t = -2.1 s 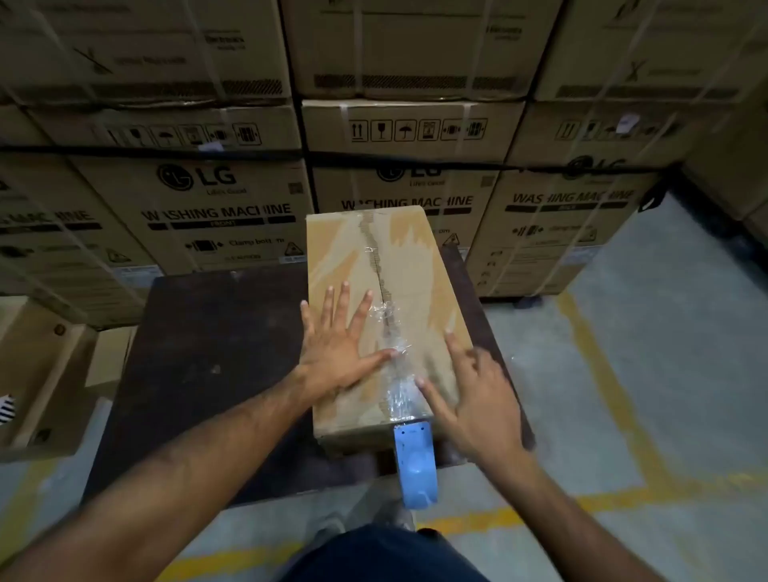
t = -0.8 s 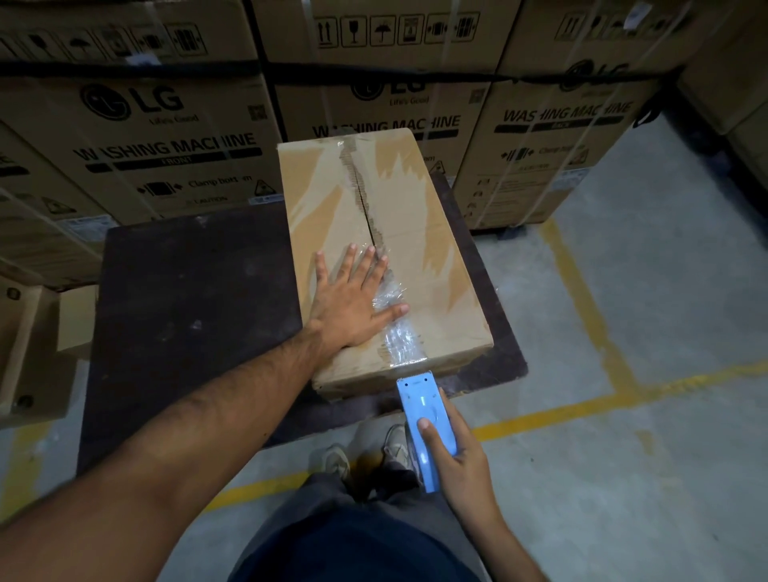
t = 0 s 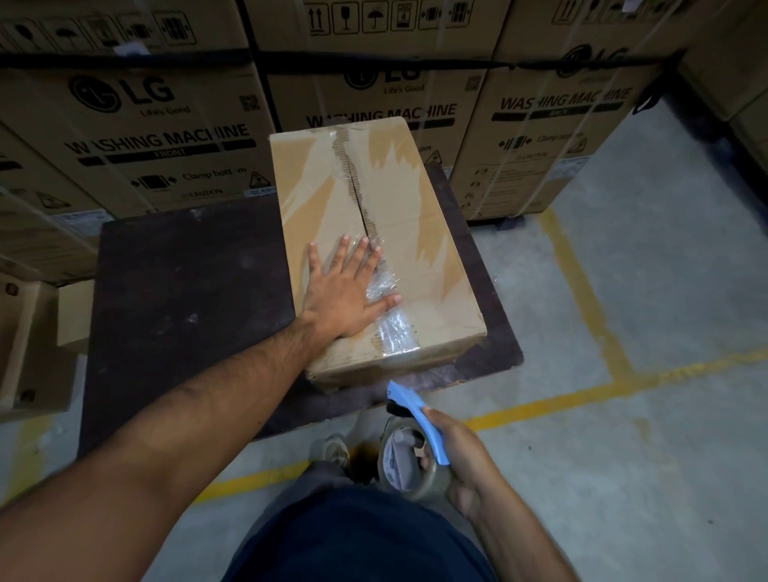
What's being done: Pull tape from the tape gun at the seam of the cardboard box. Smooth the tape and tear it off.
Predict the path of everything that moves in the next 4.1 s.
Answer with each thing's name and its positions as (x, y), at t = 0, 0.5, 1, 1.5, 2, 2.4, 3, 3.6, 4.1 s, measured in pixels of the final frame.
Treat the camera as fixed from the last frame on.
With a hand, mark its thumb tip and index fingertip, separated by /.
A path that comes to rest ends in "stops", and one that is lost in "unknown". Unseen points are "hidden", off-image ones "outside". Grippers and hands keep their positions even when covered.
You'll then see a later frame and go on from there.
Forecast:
blue tape gun with clear tape roll: (414, 438) (454, 420) (497, 368) (389, 231) (347, 233) (349, 218) (363, 233) (365, 236) (376, 238)
left hand: (398, 292)/(375, 242) (410, 323)/(389, 262) (415, 358)/(393, 283) (399, 376)/(354, 292) (368, 270)/(358, 254) (365, 257)/(358, 231) (371, 263)/(365, 238) (372, 263)/(365, 247) (377, 256)/(369, 246)
right hand: (425, 410)/(412, 416) (465, 404)/(461, 389) (496, 366)/(517, 332) (384, 242)/(382, 206) (363, 252)/(349, 223) (380, 237)/(378, 215) (367, 229)/(362, 221) (372, 228)/(378, 230) (375, 224)/(377, 203)

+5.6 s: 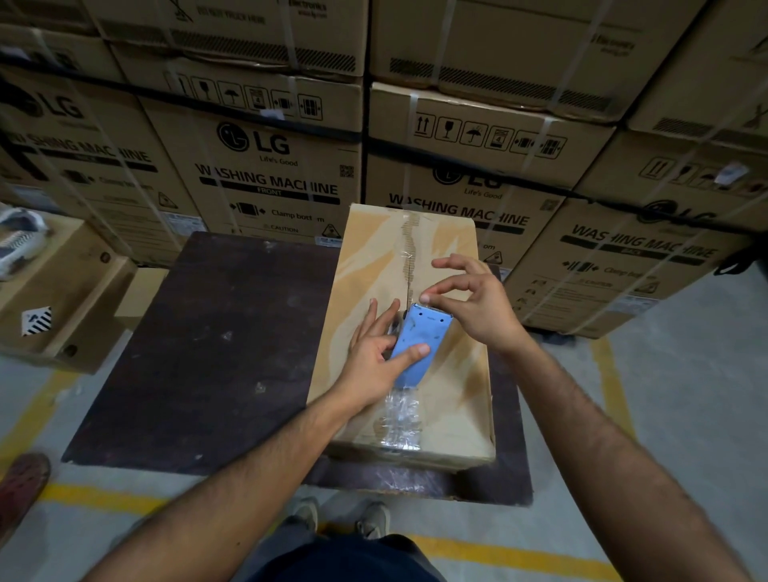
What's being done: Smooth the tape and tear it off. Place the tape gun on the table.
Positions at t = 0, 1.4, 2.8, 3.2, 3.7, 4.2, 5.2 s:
blue tape gun with clear tape roll: (416, 343) (423, 326) (392, 329) stops
left hand: (427, 345)/(426, 349) (431, 355)/(421, 366) (355, 375)/(371, 343) (388, 398)/(386, 392) (387, 395)/(390, 390) (391, 397)/(393, 395) (392, 388)/(385, 395)
right hand: (422, 298)/(424, 294) (438, 249)/(442, 243) (388, 386)/(387, 381) (390, 396)/(391, 391) (398, 394)/(395, 383) (395, 398)/(397, 391) (397, 388)/(405, 387)

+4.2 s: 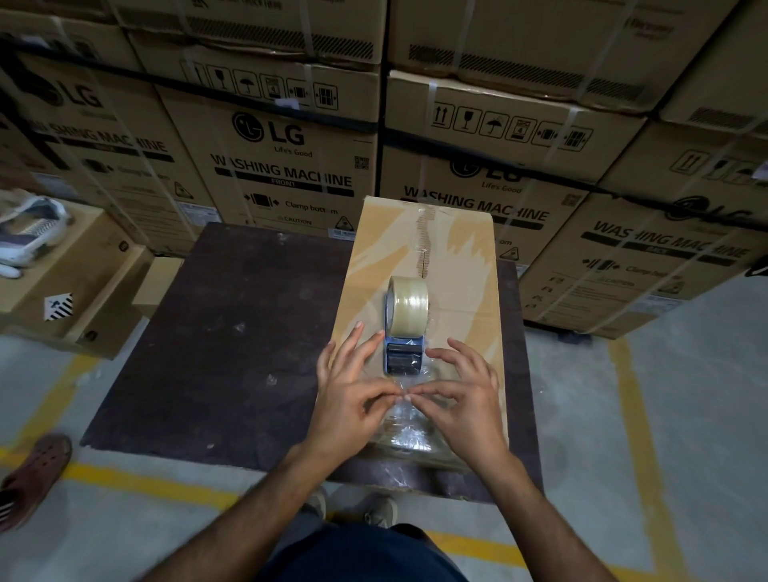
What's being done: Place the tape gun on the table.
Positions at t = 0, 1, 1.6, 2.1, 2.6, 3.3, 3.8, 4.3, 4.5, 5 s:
blue tape gun with clear tape roll: (407, 324) (407, 324) (407, 324) (407, 324) (407, 324) (397, 343) (400, 331) (427, 335) (441, 322) (527, 311)
left hand: (402, 396)/(405, 394) (404, 387)/(396, 394) (399, 393)/(390, 399) (401, 394)/(389, 396) (392, 386)/(360, 335) (381, 397)/(349, 345) (387, 404)/(346, 341) (431, 356)/(423, 341) (460, 356)/(448, 333) (507, 314)/(513, 328)
right hand: (407, 397)/(409, 390) (409, 387)/(417, 386) (405, 382)/(421, 384) (400, 392)/(452, 364) (411, 386)/(471, 344) (441, 339)/(382, 297) (431, 303)/(400, 288) (441, 307)/(417, 261) (476, 309)/(490, 257) (516, 327)/(566, 292)

